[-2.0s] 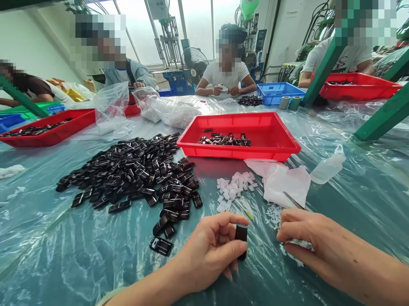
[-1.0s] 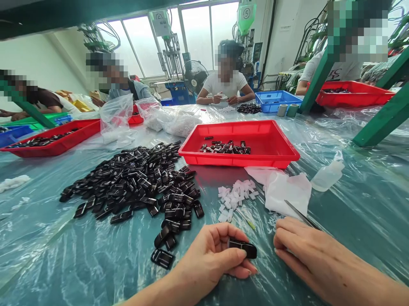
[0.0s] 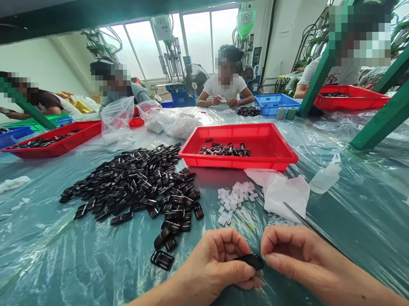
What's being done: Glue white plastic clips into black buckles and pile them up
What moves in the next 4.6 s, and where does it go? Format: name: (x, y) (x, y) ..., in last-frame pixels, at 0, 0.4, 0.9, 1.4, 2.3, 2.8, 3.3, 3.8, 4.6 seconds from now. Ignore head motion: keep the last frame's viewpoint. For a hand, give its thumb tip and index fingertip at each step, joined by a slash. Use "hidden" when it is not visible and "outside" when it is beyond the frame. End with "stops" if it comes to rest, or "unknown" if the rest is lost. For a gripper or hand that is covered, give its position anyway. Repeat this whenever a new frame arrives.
black plastic buckle: (251, 262) (251, 260) (251, 260) (251, 261) (240, 233) (219, 150) hidden hidden hidden
black plastic buckle: hidden hidden hidden hidden hidden hidden (194, 209) (209, 217) (241, 249)
left hand: (264, 271)/(249, 255) (261, 268)/(248, 252) (262, 270)/(249, 254) (261, 271)/(249, 254) (246, 237)/(237, 227) (221, 143)/(220, 143) (202, 205)/(211, 201) (214, 221)/(218, 220) (243, 234)/(243, 239)
right hand: (262, 255)/(268, 267) (258, 255)/(261, 258) (257, 254)/(260, 257) (257, 254)/(256, 255) (254, 242)/(250, 247) (249, 271)/(252, 278) (250, 278)/(252, 285) (249, 274)/(252, 283) (253, 275)/(258, 288)

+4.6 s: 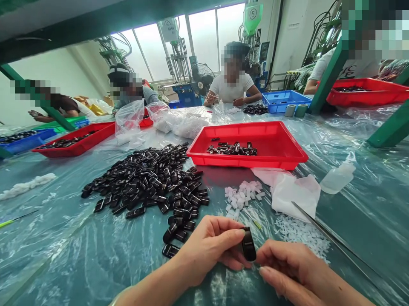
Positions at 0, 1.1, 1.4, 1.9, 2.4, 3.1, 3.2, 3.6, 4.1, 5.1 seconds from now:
black plastic buckle: (248, 244) (249, 248) (250, 248) (252, 250) (252, 251) (254, 255) (255, 257) (254, 252) (254, 254) (262, 266)
translucent glue bottle: (337, 178) (337, 178) (337, 178) (337, 178) (337, 178) (337, 178) (337, 178) (337, 178) (329, 172) (284, 231)
left hand: (251, 230)/(250, 235) (253, 233)/(250, 238) (253, 233)/(251, 237) (253, 235)/(251, 238) (252, 235)/(252, 238) (265, 267)/(259, 253) (267, 271)/(261, 257) (266, 262)/(260, 254) (267, 269)/(261, 257) (278, 285)/(275, 280)
right hand: (260, 270)/(265, 282) (269, 246)/(267, 257) (267, 244)/(265, 254) (270, 251)/(263, 260) (271, 251)/(264, 261) (289, 211)/(283, 214) (288, 211)/(283, 215) (332, 174)/(375, 146) (319, 170)/(318, 170) (301, 229)/(269, 221)

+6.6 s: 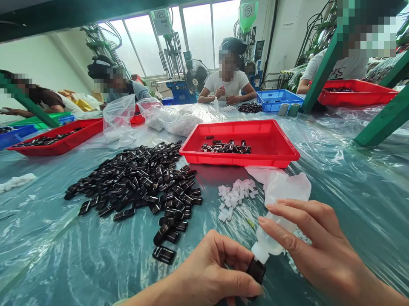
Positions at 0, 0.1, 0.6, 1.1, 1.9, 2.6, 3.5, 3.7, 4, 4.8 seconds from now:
black plastic buckle: (256, 271) (256, 272) (255, 271) (255, 270) (255, 273) (255, 271) (255, 273) (255, 272) (256, 273) (245, 252)
translucent glue bottle: (275, 234) (275, 234) (277, 236) (274, 235) (276, 236) (274, 236) (276, 238) (274, 237) (272, 233) (328, 171)
left hand: (267, 293)/(265, 289) (267, 295)/(266, 291) (267, 294)/(265, 292) (267, 293)/(268, 288) (267, 295)/(264, 295) (265, 293)/(267, 287) (267, 298)/(267, 291) (266, 292)/(269, 287) (267, 293)/(264, 292) (254, 265)/(251, 258)
right hand: (289, 232)/(263, 224) (289, 229)/(263, 224) (288, 230)/(263, 227) (294, 238)/(263, 229) (289, 230)/(264, 229) (293, 236)/(264, 230) (290, 235)/(263, 231) (293, 237)/(262, 231) (286, 229)/(261, 224) (327, 164)/(323, 173)

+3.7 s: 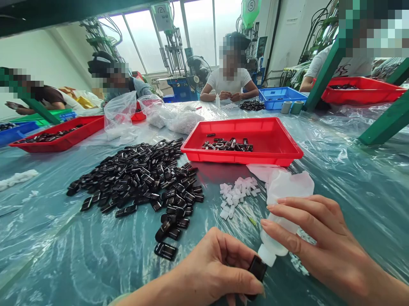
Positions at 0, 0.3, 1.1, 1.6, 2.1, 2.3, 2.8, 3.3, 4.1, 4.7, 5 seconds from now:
black plastic buckle: (258, 269) (259, 270) (247, 250) (248, 251) (248, 254) (251, 257) (254, 258) (255, 259) (253, 263) (253, 266) (252, 267)
translucent glue bottle: (277, 235) (275, 231) (332, 170) (333, 173) stops
small white plastic clip: hidden hidden hidden hidden hidden hidden hidden (257, 244) (253, 254) (252, 256) (250, 254)
left hand: (269, 290)/(271, 284) (270, 290)/(266, 289) (257, 263)/(254, 255) (258, 240)/(251, 248) (257, 242)/(252, 251) (263, 254)/(255, 252) (262, 267)/(259, 259) (267, 268)/(262, 263) (259, 272)/(266, 275) (258, 271)/(260, 273) (261, 271)/(260, 273)
right hand: (297, 235)/(264, 229) (289, 227)/(264, 222) (331, 163)/(326, 172) (265, 207)/(254, 201) (265, 204)/(255, 207) (268, 202)/(259, 205) (271, 218)/(266, 221) (265, 241)/(258, 249) (261, 256)/(252, 268) (257, 259)/(262, 282) (264, 252)/(254, 273)

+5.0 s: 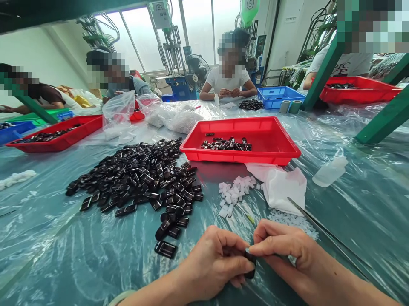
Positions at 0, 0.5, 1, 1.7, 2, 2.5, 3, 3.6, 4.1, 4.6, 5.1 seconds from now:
black plastic buckle: (250, 263) (249, 256) (253, 260) (254, 258) (253, 257) (252, 256) (251, 256) (245, 247) (246, 251) (250, 255) (235, 173)
small white plastic clip: (248, 251) (249, 243) (253, 248) (253, 252) (253, 251) (252, 249) (251, 250) (244, 232) (244, 233) hidden hidden
left hand: (258, 267)/(258, 269) (259, 258)/(254, 254) (264, 265)/(258, 257) (256, 268)/(260, 270) (257, 266)/(261, 270) (257, 265)/(261, 269) (257, 264)/(263, 270) (253, 244)/(252, 249) (250, 234)/(252, 250) (255, 237)/(254, 258) (239, 162)/(238, 174)
right hand: (262, 249)/(252, 269) (276, 241)/(283, 260) (265, 241)/(270, 247) (263, 254)/(252, 265) (262, 257)/(250, 262) (263, 255)/(253, 258) (263, 254)/(251, 260) (267, 240)/(252, 224) (271, 248)/(249, 225) (258, 264)/(240, 241) (260, 262)/(244, 216)

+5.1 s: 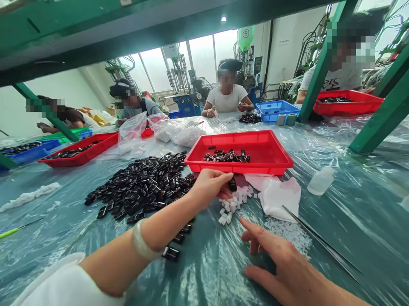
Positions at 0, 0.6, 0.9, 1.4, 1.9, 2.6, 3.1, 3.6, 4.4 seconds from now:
black plastic buckle: hidden hidden (167, 235) (234, 232) (241, 244) (240, 245) (241, 244) (240, 244) (248, 262)
translucent glue bottle: (321, 180) (321, 180) (321, 180) (321, 180) (321, 180) (321, 180) (321, 180) (323, 179) (265, 223)
left hand: (236, 173)/(235, 184) (195, 210)/(193, 216) (173, 237)/(172, 238) (236, 226)/(241, 233) (244, 232)/(253, 244) (242, 237)/(252, 251) (245, 235)/(251, 251) (245, 237)/(252, 247) (254, 269)/(263, 275)
right hand: (256, 265)/(240, 221) (254, 267)/(236, 244) (254, 264)/(239, 252) (254, 256)/(241, 224) (253, 260)/(236, 224) (251, 257)/(235, 227) (260, 245)/(247, 217) (315, 170)/(312, 170) (278, 217)/(253, 214)

